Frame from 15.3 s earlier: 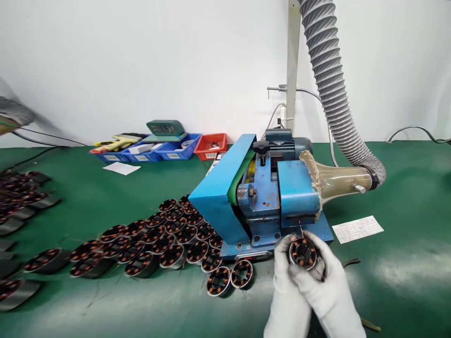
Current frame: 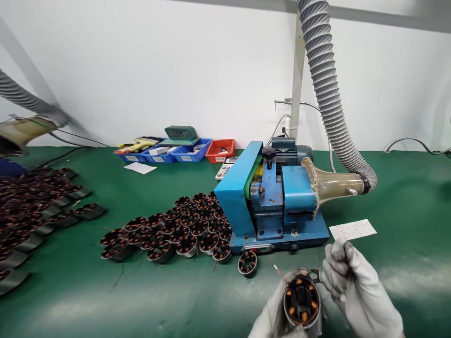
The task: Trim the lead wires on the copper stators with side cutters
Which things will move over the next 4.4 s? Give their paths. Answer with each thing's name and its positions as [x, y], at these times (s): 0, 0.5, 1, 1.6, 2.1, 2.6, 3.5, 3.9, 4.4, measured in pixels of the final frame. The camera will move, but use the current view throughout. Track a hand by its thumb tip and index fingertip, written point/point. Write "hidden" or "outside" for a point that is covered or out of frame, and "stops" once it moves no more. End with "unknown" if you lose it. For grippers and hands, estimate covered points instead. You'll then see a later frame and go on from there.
copper-wound stator: [302, 302] [309, 309] [304, 263] [300, 231] [302, 266] hidden hidden outside [299, 329]
yellow-handled side cutters: [323, 279] [323, 279] [323, 279] [323, 279] [323, 279] [323, 279] [343, 305] [344, 315] [355, 288]
left hand: [291, 264]/[306, 284] [301, 289]/[303, 285] unknown
right hand: [343, 260]/[329, 264] [341, 249]/[334, 245] [341, 245]/[335, 229] [294, 231]/[297, 220] [298, 267]/[300, 245] [334, 242]/[329, 249] [341, 316]/[321, 315] [339, 330]/outside [336, 300]/[320, 282]

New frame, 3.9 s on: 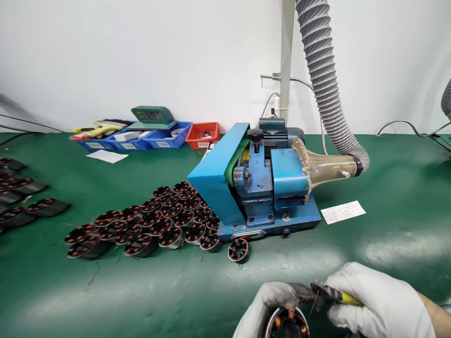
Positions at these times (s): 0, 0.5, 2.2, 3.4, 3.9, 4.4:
copper-wound stator: [287, 326] [289, 315] [291, 313] [277, 326] [285, 306] [292, 290]
yellow-handled side cutters: [334, 296] [345, 270] [357, 230] [325, 283] [317, 255] [318, 262]
left hand: [302, 287]/[305, 305] [289, 293]/[289, 276] [291, 286]/[292, 295] outside/[289, 295] unknown
right hand: [329, 311]/[331, 321] [327, 284]/[311, 266] [332, 230]/[326, 230] [309, 291]/[320, 303] [306, 260]/[303, 250] [326, 227]/[316, 227]

